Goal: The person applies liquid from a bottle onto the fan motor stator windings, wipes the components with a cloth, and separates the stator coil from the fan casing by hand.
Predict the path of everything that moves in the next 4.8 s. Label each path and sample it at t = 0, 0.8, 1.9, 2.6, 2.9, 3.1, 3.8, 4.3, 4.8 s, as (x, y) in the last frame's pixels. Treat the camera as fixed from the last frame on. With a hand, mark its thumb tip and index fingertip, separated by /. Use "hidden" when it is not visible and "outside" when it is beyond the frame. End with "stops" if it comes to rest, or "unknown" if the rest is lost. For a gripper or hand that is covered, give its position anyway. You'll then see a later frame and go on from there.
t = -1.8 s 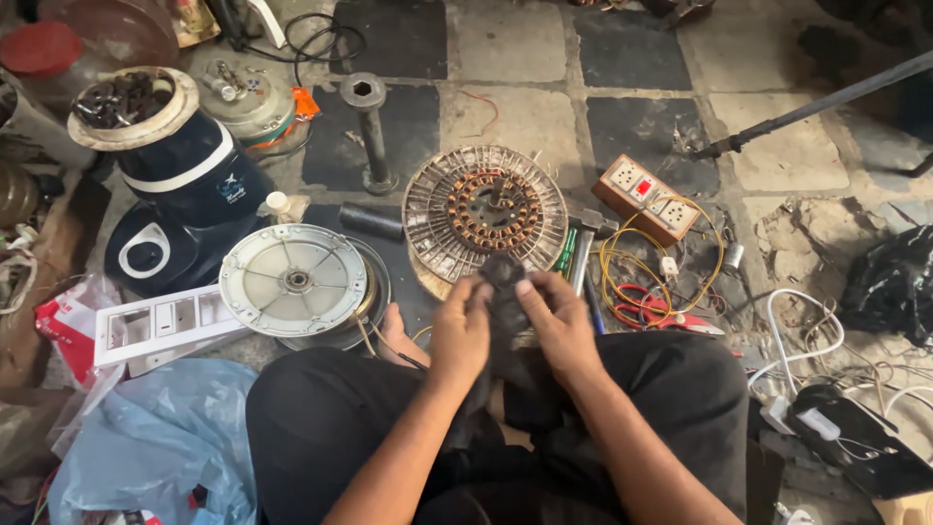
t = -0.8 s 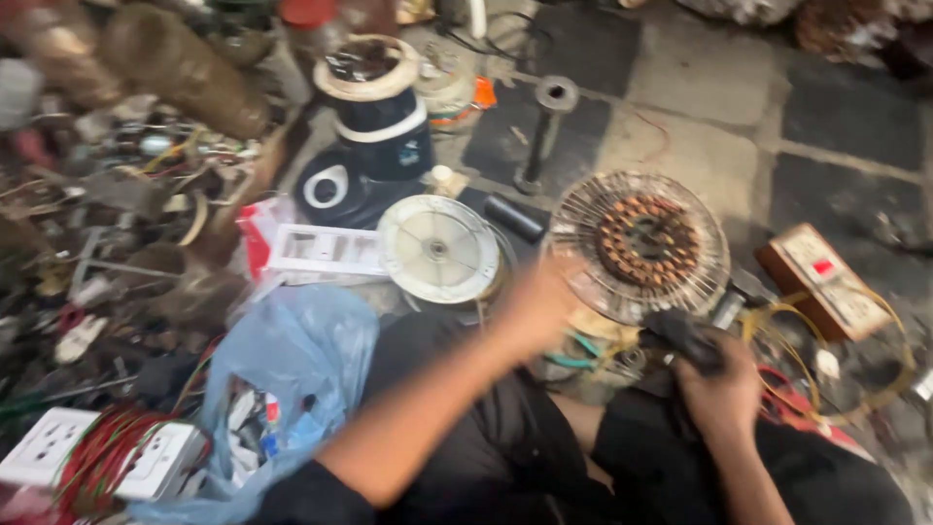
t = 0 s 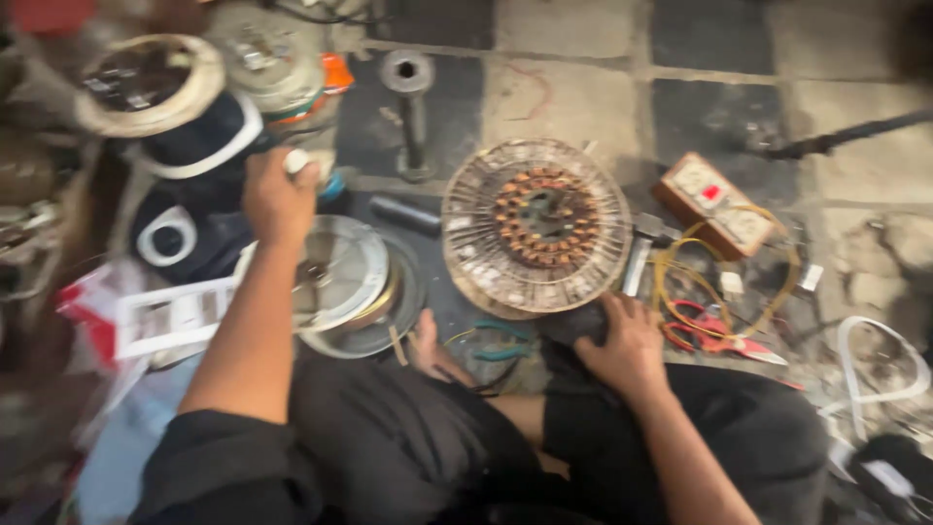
dark cloth rag: (571, 332) (572, 361) stops
brown bottle with blue label: (319, 181) (667, 260) (536, 289) (539, 331) (539, 357) (547, 363) (552, 292) (478, 221) (537, 253)
white bottle cap with plastic wrap: (299, 163) (721, 252) (593, 275) (587, 317) (579, 359) (584, 340) (650, 310) (575, 323) (540, 333)
left hand: (316, 169)/(294, 152) (488, 232)/(474, 196) (566, 303)/(550, 241) (559, 349)/(562, 296) (528, 399)/(568, 354) (528, 406)/(577, 375) (554, 330)/(556, 271) (508, 248)/(461, 198) (540, 280)/(493, 228)
right hand: (585, 337)/(604, 290) (593, 264)/(624, 230) (607, 233)/(598, 249) (603, 285)/(591, 276) (599, 333)/(582, 302) (631, 300)/(601, 280) (661, 301)/(676, 281) (580, 324)/(590, 295) (554, 331)/(557, 325)

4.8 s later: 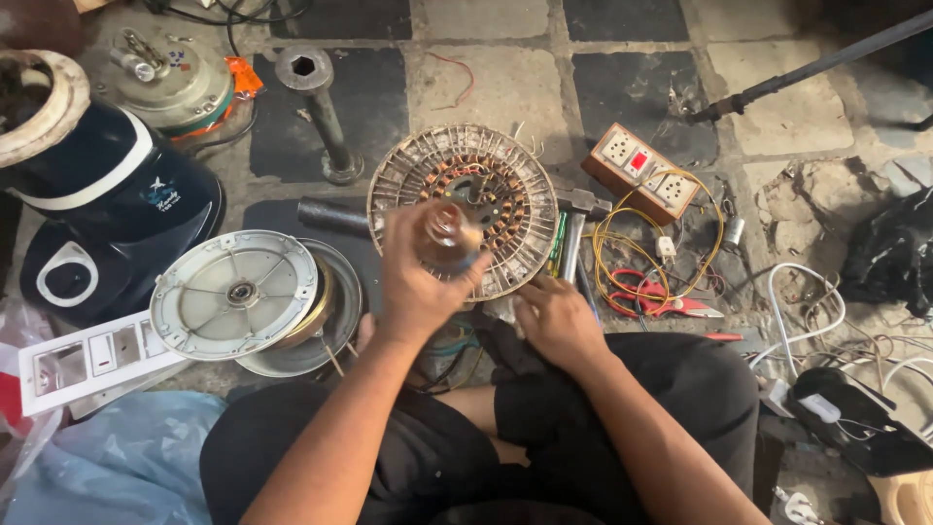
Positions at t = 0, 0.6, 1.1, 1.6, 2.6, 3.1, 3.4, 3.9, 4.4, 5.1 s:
brown bottle with blue label: (446, 241) (534, 267) (595, 164) (611, 156) (609, 157) (600, 168) (554, 203) (533, 209) stops
copper-wound fan stator: (481, 201) (481, 201) (479, 193) (472, 199) (473, 201) (459, 207) (441, 218) (434, 219) stops
left hand: (492, 257)/(437, 205) (532, 300)/(510, 231) (501, 232)/(438, 173) (476, 186)/(466, 171) (476, 191)/(476, 164) (452, 282)/(395, 206) (454, 279)/(379, 190) (460, 281)/(384, 196) stops
right hand: (516, 305)/(520, 298) (513, 299)/(538, 235) (571, 186)/(595, 146) (586, 176)/(611, 145) (584, 178)/(618, 144) (565, 190)/(604, 148) (546, 221)/(555, 170) (539, 227)/(527, 180) (533, 230)/(519, 185) (538, 232)/(518, 186)

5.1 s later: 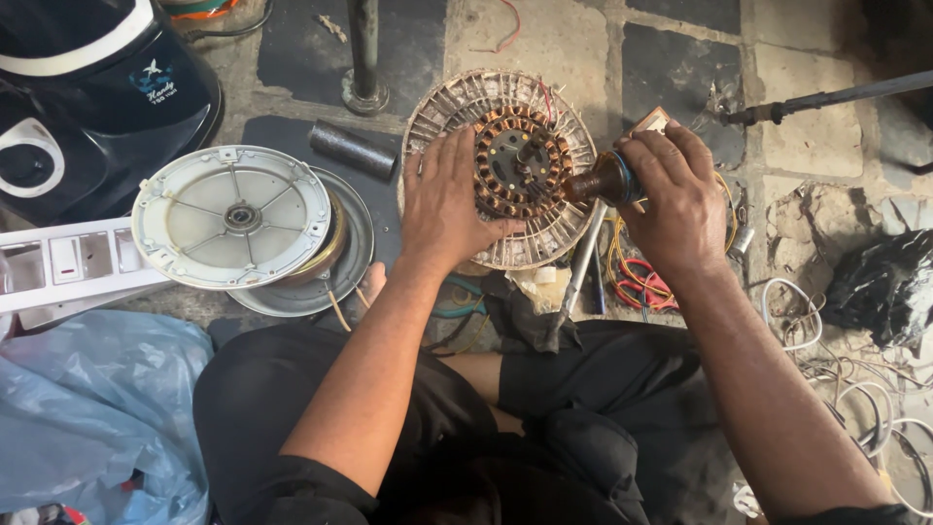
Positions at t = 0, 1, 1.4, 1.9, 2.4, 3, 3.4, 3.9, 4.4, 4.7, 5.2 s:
brown bottle with blue label: (621, 175) (621, 169) (620, 168) (622, 167) (620, 168) (622, 167) (621, 167) (625, 163) (626, 157) (626, 149) (627, 143)
right hand: (620, 197)/(624, 144) (632, 187)/(619, 142) (640, 183)/(619, 139) (640, 181)/(622, 138) (640, 178)/(619, 138) (639, 176)/(621, 139) (638, 178)/(619, 140) (644, 178)/(624, 136) (645, 171)/(629, 130) (641, 163)/(630, 124) (639, 155)/(632, 120)

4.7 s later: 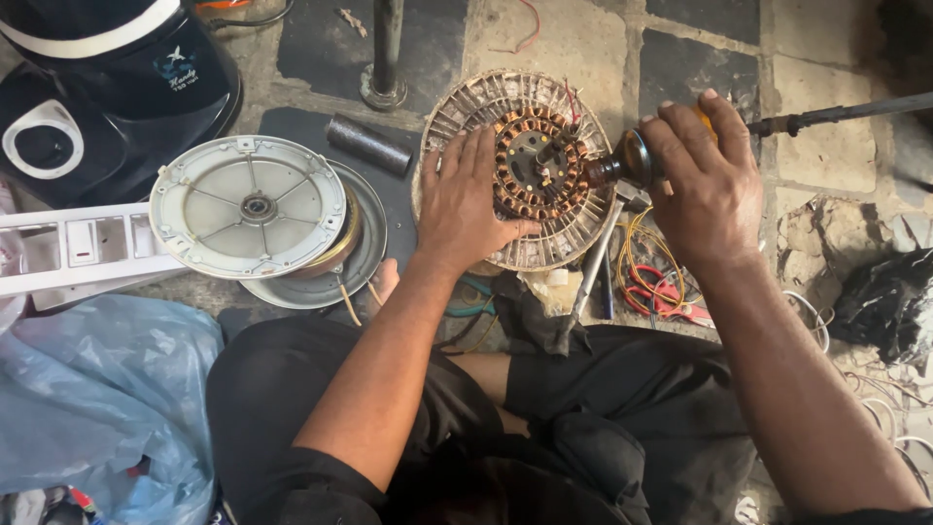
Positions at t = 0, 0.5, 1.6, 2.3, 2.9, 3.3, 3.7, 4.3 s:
brown bottle with blue label: (644, 155) (645, 149) (652, 141) (650, 131) (642, 121) (644, 118) (644, 114) (639, 107)
right hand: (658, 170)/(650, 130) (656, 161)/(652, 126) (654, 148)/(656, 118) (654, 151)/(655, 108) (652, 143)/(647, 98) (646, 138)/(650, 96) (646, 140)/(647, 90) (649, 136)/(644, 83)

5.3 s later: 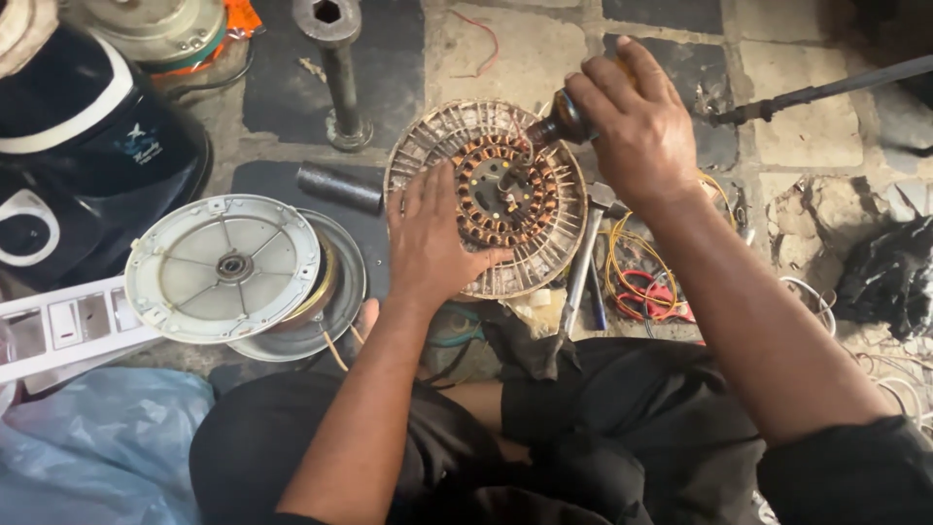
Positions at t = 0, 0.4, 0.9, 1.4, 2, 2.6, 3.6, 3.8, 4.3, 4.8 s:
brown bottle with blue label: (579, 111) (576, 109) (572, 111) (579, 111) (571, 108) (587, 106) (596, 157) (592, 160) stops
left hand: (510, 256)/(441, 160) (511, 257)/(442, 160) (520, 260)/(455, 159) (517, 258)/(458, 158) (527, 252)/(467, 161) (513, 179)/(508, 152) (513, 173)/(512, 147) (517, 173)/(509, 147) (544, 250)/(515, 199) (504, 259)/(468, 206)
right hand: (605, 113)/(576, 81) (604, 111)/(574, 78) (602, 116)/(570, 78) (603, 113)/(576, 78) (591, 107)/(565, 72) (610, 107)/(584, 69) (611, 175)/(594, 127) (609, 172)/(593, 130) (608, 182)/(587, 132) (604, 175)/(587, 132)

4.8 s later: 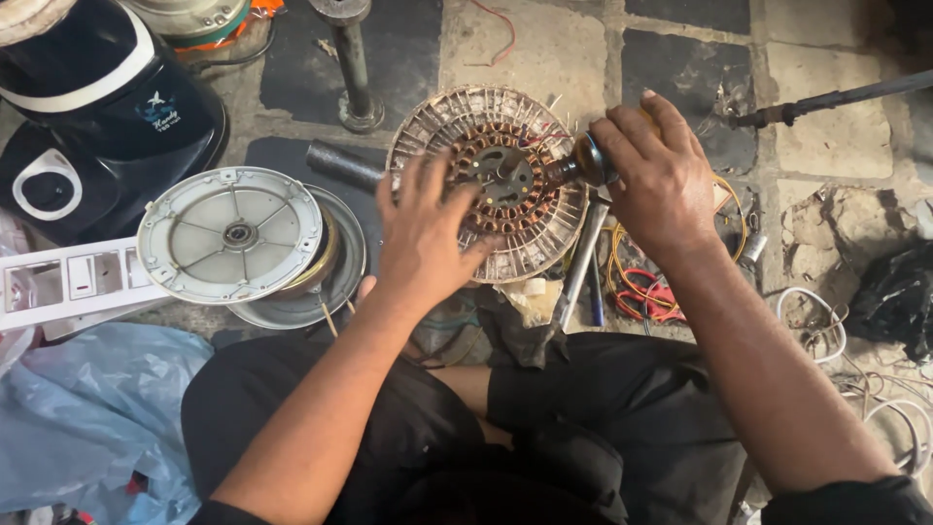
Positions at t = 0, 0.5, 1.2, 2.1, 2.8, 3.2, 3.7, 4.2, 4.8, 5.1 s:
brown bottle with blue label: (596, 155) (595, 152) (588, 154) (573, 132) (548, 99) (539, 93) (541, 94) (543, 95) stops
left hand: (504, 249)/(473, 193) (495, 254)/(442, 142) stops
right hand: (613, 171)/(597, 126) (617, 172)/(593, 123) (598, 174)/(589, 119) (580, 144)/(566, 99) (549, 119)/(542, 69) (548, 117)/(530, 57) (556, 125)/(531, 61) (559, 121)/(533, 63) (562, 121)/(536, 63) (568, 119)/(542, 66)

